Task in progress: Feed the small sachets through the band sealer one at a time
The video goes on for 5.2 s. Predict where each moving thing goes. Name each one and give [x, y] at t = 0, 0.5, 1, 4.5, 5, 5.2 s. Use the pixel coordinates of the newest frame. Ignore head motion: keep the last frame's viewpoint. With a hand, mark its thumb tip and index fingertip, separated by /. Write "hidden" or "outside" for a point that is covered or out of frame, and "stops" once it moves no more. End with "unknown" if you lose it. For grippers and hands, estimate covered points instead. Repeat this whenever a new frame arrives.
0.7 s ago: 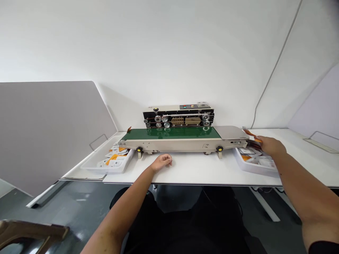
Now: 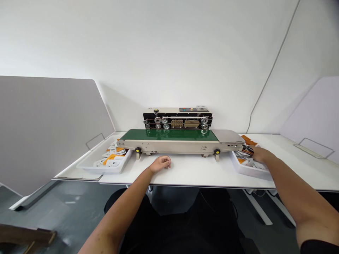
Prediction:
bunch of white and orange sachets: hidden [259, 148] [274, 139] [179, 164] stops
small orange-topped bunch of sachets: hidden hidden hidden [257, 157] [280, 152] [281, 152]
left hand: [172, 162]/[170, 164] [172, 162]/[170, 164] [172, 162]/[170, 164] [175, 171]/[177, 162] stops

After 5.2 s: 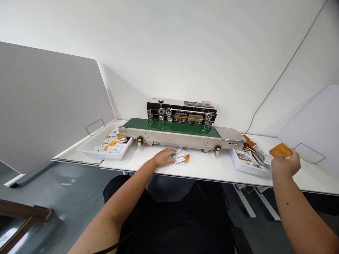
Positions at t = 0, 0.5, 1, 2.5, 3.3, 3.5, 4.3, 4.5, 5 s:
small orange-topped bunch of sachets: [280, 152] [188, 158] hidden hidden hidden hidden hidden hidden hidden
orange sachet: hidden hidden hidden hidden [176, 152] [173, 151] [174, 153] [198, 122] [211, 122]
left hand: [176, 161]/[177, 154] [175, 161]/[177, 153] [176, 164]/[180, 151] [176, 161]/[178, 156] [172, 153]/[175, 152] [169, 149]/[171, 148] [170, 151]/[168, 149] stops
right hand: [279, 155]/[287, 149] [194, 161]/[187, 156] [178, 160]/[177, 152] [181, 165]/[177, 151] [180, 158]/[179, 151] [179, 152]/[177, 151] [181, 144]/[180, 145] [211, 123]/[212, 123] [215, 124]/[220, 122]

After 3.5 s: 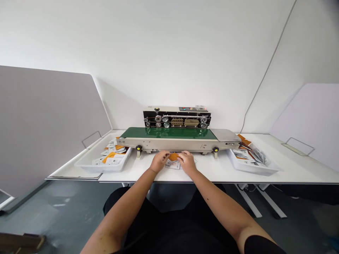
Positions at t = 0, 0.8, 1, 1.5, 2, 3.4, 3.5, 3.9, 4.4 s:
orange sachet: [174, 157] [174, 158] [193, 128] [206, 126] [188, 127] [186, 126] [176, 127] stops
left hand: [169, 155]/[171, 154] [170, 157]/[168, 155] [168, 155]/[167, 153] [168, 157]/[168, 155] [169, 158]/[169, 156] [170, 160]/[171, 158] [173, 164]/[174, 157] [173, 162]/[175, 160] [171, 157]/[171, 155]
right hand: [179, 157]/[177, 156] [180, 150]/[180, 150] [207, 126]/[208, 126] [211, 127]/[216, 125] [194, 126]/[197, 125] [197, 126]/[201, 123] [196, 130]/[198, 125] [175, 167]/[172, 159] [181, 158]/[178, 155]

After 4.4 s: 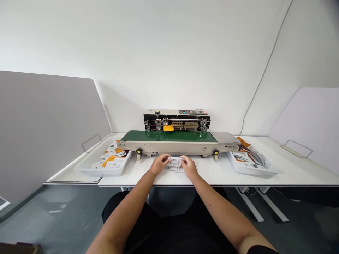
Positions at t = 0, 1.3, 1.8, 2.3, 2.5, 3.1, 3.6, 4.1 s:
white printed sachet: [175, 162] [206, 128] [204, 128] [189, 129] [179, 129] stops
white printed sachet: hidden hidden hidden hidden hidden [174, 167] [172, 161] [172, 159]
left hand: [171, 160]/[171, 158] [172, 163]/[169, 162] [172, 163]/[169, 163] [172, 163]/[170, 163] [173, 167]/[173, 163] [175, 172]/[178, 165] [169, 158]/[170, 159] [170, 160]/[170, 156]
right hand: [181, 161]/[179, 158] [212, 129]/[212, 127] [210, 129]/[210, 127] unknown

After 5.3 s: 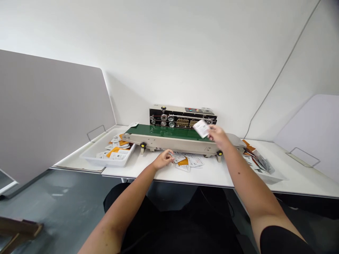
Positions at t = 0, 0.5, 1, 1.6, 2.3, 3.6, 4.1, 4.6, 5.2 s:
white printed sachet: [202, 128] [217, 127] [204, 128] [191, 126] [191, 126] [191, 126] [191, 126] hidden hidden
white printed sachet: hidden hidden hidden [196, 162] [203, 158] [195, 153] [217, 126] [211, 126] [195, 124]
left hand: [175, 158]/[173, 155] [175, 159]/[173, 156] [176, 159]/[173, 157] [175, 160]/[174, 159] [177, 160]/[175, 158] [176, 161]/[173, 159] [176, 160]/[173, 160] [176, 161]/[173, 160] [177, 168]/[180, 159]
right hand: [208, 132]/[207, 130] [217, 129]/[218, 127] [207, 126]/[210, 125] [191, 165]/[190, 157] [196, 161]/[194, 155] [194, 150]/[193, 148] [218, 128]/[218, 128] unknown

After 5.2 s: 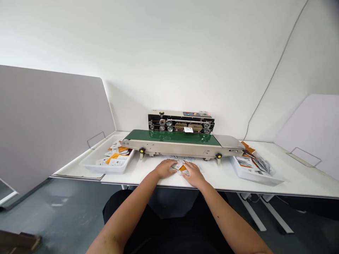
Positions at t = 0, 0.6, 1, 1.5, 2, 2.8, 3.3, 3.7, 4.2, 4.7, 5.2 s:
white printed sachet: [177, 166] [178, 162] [182, 171] [205, 133] [218, 130] [193, 129] stops
white printed sachet: hidden hidden hidden hidden hidden hidden hidden [178, 163] [175, 162] [177, 170] [177, 169]
left hand: [176, 172]/[179, 163] [174, 161]/[176, 158] [177, 166]/[174, 164] [175, 163]/[173, 160] [175, 164]/[173, 161] [174, 165]/[174, 163] [175, 168]/[177, 159] [175, 164]/[176, 161] [174, 164]/[171, 161] [175, 171]/[177, 162] [174, 165]/[172, 162]
right hand: [182, 173]/[181, 164] [184, 169]/[183, 159] [184, 168]/[180, 166] [207, 137]/[205, 135] [217, 133]/[217, 132] [203, 137]/[202, 134] [183, 173]/[179, 165] [183, 173]/[179, 165] [179, 165]/[179, 157] [178, 167]/[178, 163] [180, 165]/[180, 163]

